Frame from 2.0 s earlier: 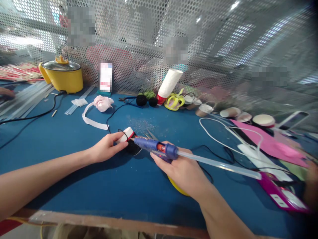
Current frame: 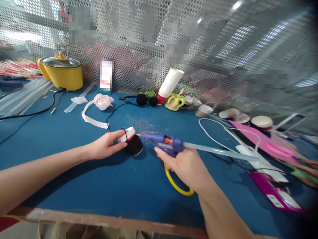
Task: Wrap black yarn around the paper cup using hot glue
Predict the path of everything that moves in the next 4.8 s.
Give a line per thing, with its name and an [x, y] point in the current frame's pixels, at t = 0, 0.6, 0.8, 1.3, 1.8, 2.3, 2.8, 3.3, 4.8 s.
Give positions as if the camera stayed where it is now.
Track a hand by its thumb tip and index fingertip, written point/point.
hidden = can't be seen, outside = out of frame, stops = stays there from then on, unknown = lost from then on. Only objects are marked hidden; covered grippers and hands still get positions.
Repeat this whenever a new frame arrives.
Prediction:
blue hot glue gun: [163, 142] [164, 141] [164, 141] [165, 141] [164, 142] [164, 143] [164, 143] [164, 143] [171, 127]
left hand: [128, 143]/[125, 146] [128, 144]/[126, 146] [128, 144]/[127, 146] [128, 143]/[128, 145] [128, 144]/[129, 146] [127, 144]/[126, 147] [128, 145]/[126, 147] [128, 144]/[127, 146] [128, 145]/[133, 140]
right hand: [157, 148]/[158, 152] [157, 147]/[158, 154] [157, 148]/[158, 154] [157, 147]/[160, 156] [157, 149]/[159, 154] [156, 149]/[159, 158] [156, 150]/[160, 160] [156, 150]/[159, 156] [162, 135]/[166, 137]

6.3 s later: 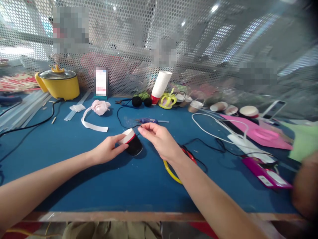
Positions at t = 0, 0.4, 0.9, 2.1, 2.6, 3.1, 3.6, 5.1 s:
paper cup wrapped in black yarn: [132, 143] [134, 146] [136, 147] [135, 147] [130, 147] [131, 148] [129, 148] [135, 149]
black yarn strand: [136, 127] [141, 130] [141, 131] [138, 132] [132, 135] [132, 134] [132, 135] [124, 132]
left hand: [128, 145]/[130, 143] [130, 147]/[131, 147] [131, 148]/[131, 149] [132, 154]/[130, 150] [131, 150]/[131, 151] stops
right hand: [138, 128]/[139, 129] [143, 129]/[144, 132] [142, 131]/[144, 133] [141, 132]/[141, 138] [136, 138]/[136, 141] [137, 137]/[135, 137] [135, 139]/[134, 141] [130, 111]/[133, 116]

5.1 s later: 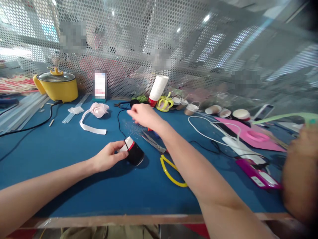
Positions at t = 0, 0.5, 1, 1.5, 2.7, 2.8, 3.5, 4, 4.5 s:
paper cup wrapped in black yarn: [133, 151] [132, 147] [130, 143] stops
blue hot glue gun: [151, 129] [149, 122] [157, 132] [152, 143] [152, 144] [152, 144] [155, 139] stops
left hand: [129, 153]/[130, 154] [128, 149]/[128, 151] [126, 145]/[126, 148] stops
right hand: [129, 114]/[131, 119] [152, 129]/[153, 124] [151, 141]/[151, 144] [148, 151]/[150, 155] [148, 151]/[151, 157] [148, 151]/[151, 156] [149, 147]/[153, 153] [150, 145]/[157, 153] [150, 145]/[157, 153]

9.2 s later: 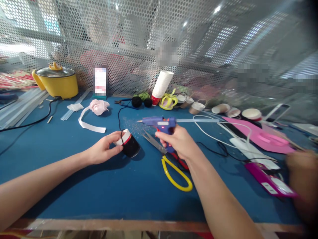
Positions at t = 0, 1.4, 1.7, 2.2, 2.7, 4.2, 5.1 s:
paper cup wrapped in black yarn: [129, 143] [130, 145] [131, 147] [131, 148] [132, 149] [126, 149] [127, 151]
blue hot glue gun: [161, 125] [153, 126] stops
black yarn strand: [121, 133] [134, 127] [136, 131] [134, 133] [133, 131] [131, 134] [128, 130]
left hand: [124, 146]/[121, 150] [124, 145]/[131, 140] [125, 149]/[132, 140] [125, 152]/[132, 144] [124, 154]/[132, 147] [128, 155]/[130, 152] [127, 153]/[128, 154]
right hand: [155, 132]/[159, 132] [137, 129]/[140, 134] [139, 131]/[144, 138] [138, 132]/[136, 133] [137, 132]/[140, 140] [132, 139]/[131, 140] [128, 134]/[130, 137]

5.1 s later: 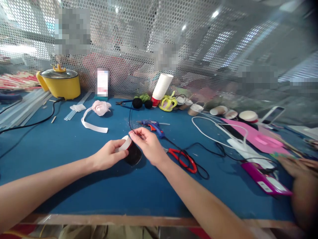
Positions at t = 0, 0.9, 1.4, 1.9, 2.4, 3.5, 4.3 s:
paper cup wrapped in black yarn: [130, 150] [132, 151] [132, 147] [130, 145] stops
blue hot glue gun: [154, 126] [154, 126] [155, 118] [158, 136] [154, 144] stops
black yarn strand: [131, 130] [125, 138] [124, 136] [123, 134] stops
left hand: [129, 151]/[130, 153] [130, 151]/[130, 152] [129, 148]/[130, 150] [128, 145]/[130, 146] [128, 144]/[129, 145] [128, 145]/[124, 149] [128, 145]/[123, 148]
right hand: [131, 133]/[132, 136] [144, 114]/[145, 117] [157, 127]/[158, 121] [151, 144]/[151, 148] [149, 153]/[150, 156] [151, 151]/[149, 149] [150, 152]/[150, 155]

